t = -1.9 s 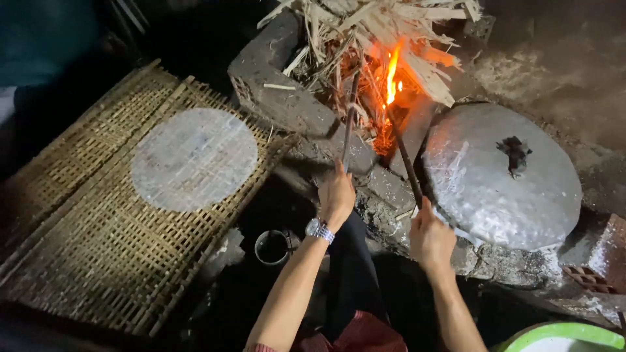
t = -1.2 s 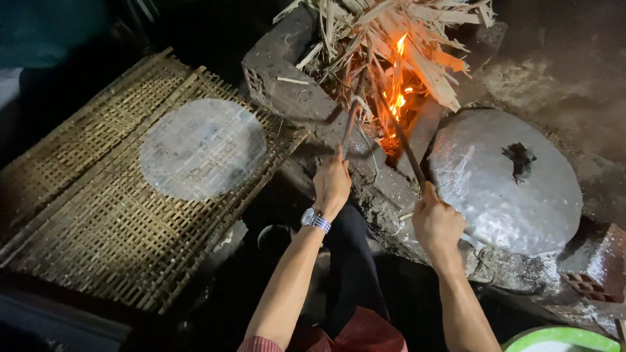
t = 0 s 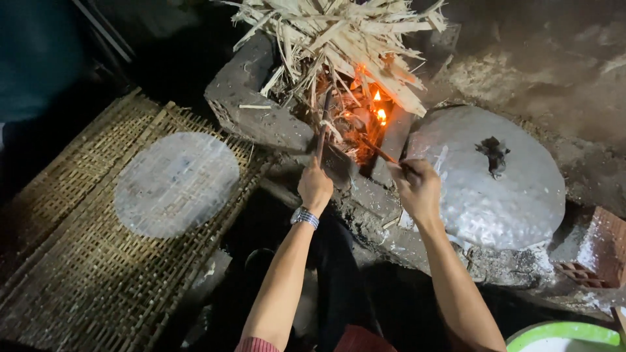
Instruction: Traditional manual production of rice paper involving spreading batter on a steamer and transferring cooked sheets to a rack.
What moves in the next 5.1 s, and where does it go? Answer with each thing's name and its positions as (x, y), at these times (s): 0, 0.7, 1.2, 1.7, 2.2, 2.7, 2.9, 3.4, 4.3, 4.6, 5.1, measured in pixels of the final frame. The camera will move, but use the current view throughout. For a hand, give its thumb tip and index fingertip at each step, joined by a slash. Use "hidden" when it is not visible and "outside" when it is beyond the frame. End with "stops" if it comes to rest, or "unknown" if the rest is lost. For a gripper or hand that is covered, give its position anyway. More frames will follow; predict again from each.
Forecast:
shiny metal fire poker: (324, 124) (325, 106) (320, 111) (314, 121) (302, 123) (296, 110) (291, 105) (288, 118) (279, 142) stops
long dark fire stick: (385, 156) (386, 147) (381, 133) (366, 137) (357, 136) (390, 126) (355, 117) (364, 137) (407, 102) (407, 87) (408, 65)
pile of dry sugarcane strips: (337, 39) (337, 39) (337, 39) (337, 39) (337, 39) (345, 38) (340, 37) (340, 42) (348, 10) stops
bunch of long sugarcane strips: hidden hidden hidden hidden hidden hidden hidden (343, 66) (331, 65) (332, 66) (330, 34)
left hand: (321, 173)/(314, 158) (325, 150)/(320, 132) (318, 150)/(315, 143) (308, 152)/(306, 145) (295, 163)/(292, 153) (291, 142)/(287, 129) (283, 142)/(283, 141) (276, 159)/(276, 145) (335, 91)/(332, 98) (342, 87)/(327, 84) (334, 58)/(330, 55)
right hand: (387, 167)/(399, 163) (386, 192)/(374, 184) (390, 183)/(383, 173) (386, 179)/(378, 176) (394, 193)/(389, 179) (414, 155)/(401, 151) (378, 154)/(370, 151) (413, 195)/(407, 190) (480, 207)/(468, 185) unknown

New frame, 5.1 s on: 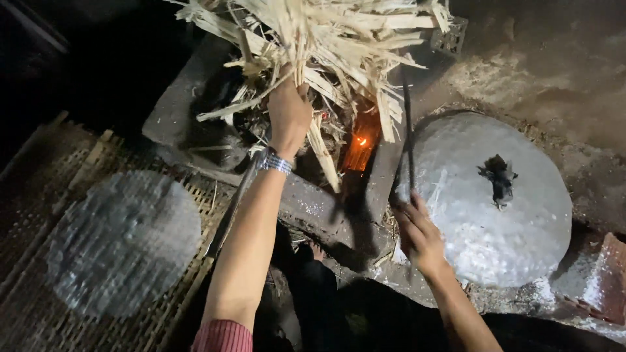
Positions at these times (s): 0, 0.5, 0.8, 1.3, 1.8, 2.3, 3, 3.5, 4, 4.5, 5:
long dark fire stick: (409, 142) (375, 152) stops
bunch of long sugarcane strips: (296, 64) (301, 87) (318, 85) (388, 200) (368, 247) (313, 298) (359, 176) (354, 149) hidden hidden hidden
handful of frayed sugarcane fibers: hidden hidden hidden hidden hidden hidden hidden hidden (328, 135) (320, 119) (293, 45)
left hand: (306, 85)/(301, 79) (318, 114)/(307, 111) (356, 154)/(334, 137) (304, 172)/(327, 143) (378, 179)/(386, 136) (278, 154)/(290, 168) (354, 191)/(354, 196) (290, 184)/(292, 183) (310, 149)/(311, 150) (269, 155)/(276, 137) (248, 41)/(254, 24)
right hand: (402, 223)/(393, 214) (378, 194)/(369, 184) (336, 180)/(336, 160) (424, 208)/(415, 188) (379, 208)/(367, 193) (335, 321)/(328, 254) (363, 208)/(364, 210) (354, 144)/(354, 146) (350, 154)/(345, 135) (376, 138)/(381, 124) (324, 106)/(324, 103)

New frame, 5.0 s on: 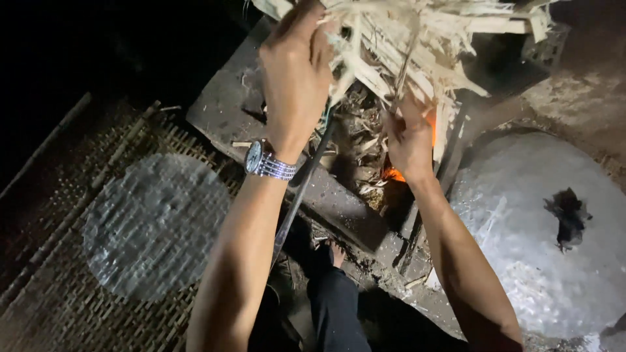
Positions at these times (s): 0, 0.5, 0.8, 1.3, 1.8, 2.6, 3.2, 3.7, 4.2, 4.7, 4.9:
shiny metal fire poker: (309, 171) (309, 171) (309, 171) (394, 222) (387, 198) (302, 174) stops
handful of frayed sugarcane fibers: (367, 44) (395, 105) (453, 127) (428, 170) (507, 174) (384, 162) hidden hidden hidden hidden hidden
left hand: (320, 36)/(331, 17) (392, 115)/(385, 109) (426, 145)/(428, 141) (392, 272)/(379, 258) (403, 271)/(393, 263) (335, 175)/(342, 156) (355, 180)/(354, 184) (367, 172)/(365, 175) (365, 133)/(364, 132) (367, 138)/(367, 144) (356, 138)/(356, 133)
right hand: (385, 115)/(385, 112) (407, 140)/(402, 133) (438, 153)/(431, 164) (422, 173)/(424, 175) (496, 197)/(496, 186) (392, 154)/(401, 144) (420, 145)/(420, 144) (416, 166)/(416, 171) (369, 172)/(372, 175) (394, 150)/(392, 154) (385, 152)/(384, 157)

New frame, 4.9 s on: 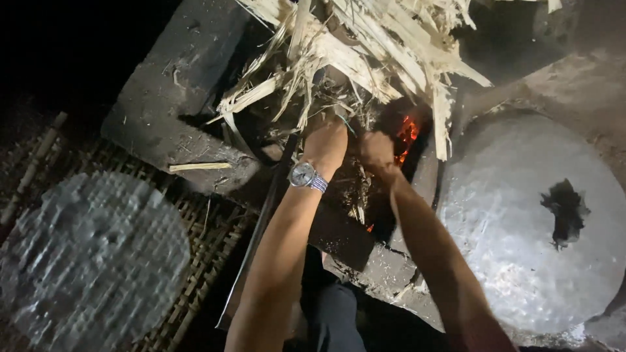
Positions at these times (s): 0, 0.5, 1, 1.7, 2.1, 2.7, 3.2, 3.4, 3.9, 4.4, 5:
long dark fire stick: (437, 186) (437, 186) (437, 186) (457, 197) (491, 252) (465, 239) (180, 140) (161, 85) (167, 76) (181, 76) (187, 122)
pile of dry sugarcane strips: (362, 44) (362, 44) (362, 44) (362, 44) (362, 44) (362, 44) (362, 44) (362, 44) (362, 44) outside outside
left hand: (337, 138)/(336, 130) (340, 157)/(338, 153) (345, 155)/(348, 155) (408, 191)/(397, 172) (403, 227)/(393, 247) outside (202, 277)/(187, 243) (206, 239)/(192, 213) (210, 218)/(186, 182) (215, 234)/(183, 195) (279, 162)/(238, 87)
right hand: (369, 145)/(369, 150) (400, 161)/(402, 159) (436, 217)/(440, 219) (423, 281)/(430, 268) (422, 288)/(414, 280) (337, 344)/(337, 324) (353, 259)/(359, 251) (361, 156)/(365, 149) (355, 79)/(364, 44) outside (436, 85)/(467, 33)

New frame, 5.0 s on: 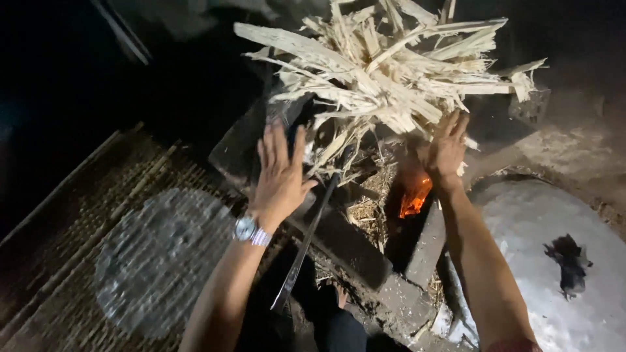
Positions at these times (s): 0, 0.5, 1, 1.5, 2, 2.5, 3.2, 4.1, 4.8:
pile of dry sugarcane strips: (391, 70) (384, 71) (388, 63) (394, 53) (406, 62) (391, 99) stops
left hand: (317, 182)/(300, 128) (342, 170)/(327, 153) (325, 231)/(325, 199) (316, 226)/(319, 194) (330, 226)/(313, 209) (338, 251)/(329, 246) outside (390, 244)/(398, 240) outside
right hand: (436, 144)/(455, 110) (411, 124)/(419, 113) unknown

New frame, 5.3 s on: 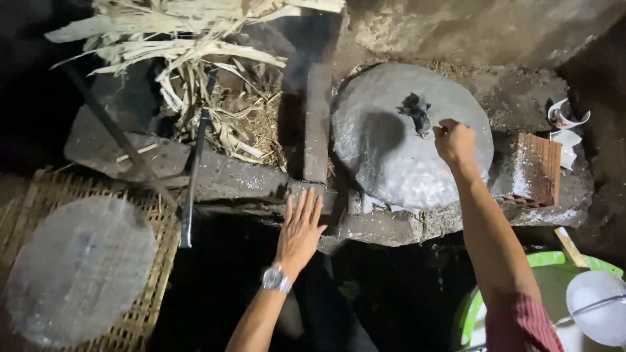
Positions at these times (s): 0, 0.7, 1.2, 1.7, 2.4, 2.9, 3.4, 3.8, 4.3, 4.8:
domed metal steamer lid: (412, 136) (411, 132) (492, 92) (600, 126) outside outside stops
left hand: (327, 224)/(319, 199) (316, 196)/(295, 167) (314, 192)/(293, 161) (316, 193)/(294, 162) (318, 191)/(294, 160) (443, 300)/(444, 271) (472, 351)/(496, 337) (475, 350)/(499, 337) (475, 349)/(490, 330) (469, 351)/(482, 333)
right hand: (436, 129)/(440, 125) (426, 120)/(431, 124) (526, 86)/(536, 93) outside outside (608, 295)/outside outside outside outside outside

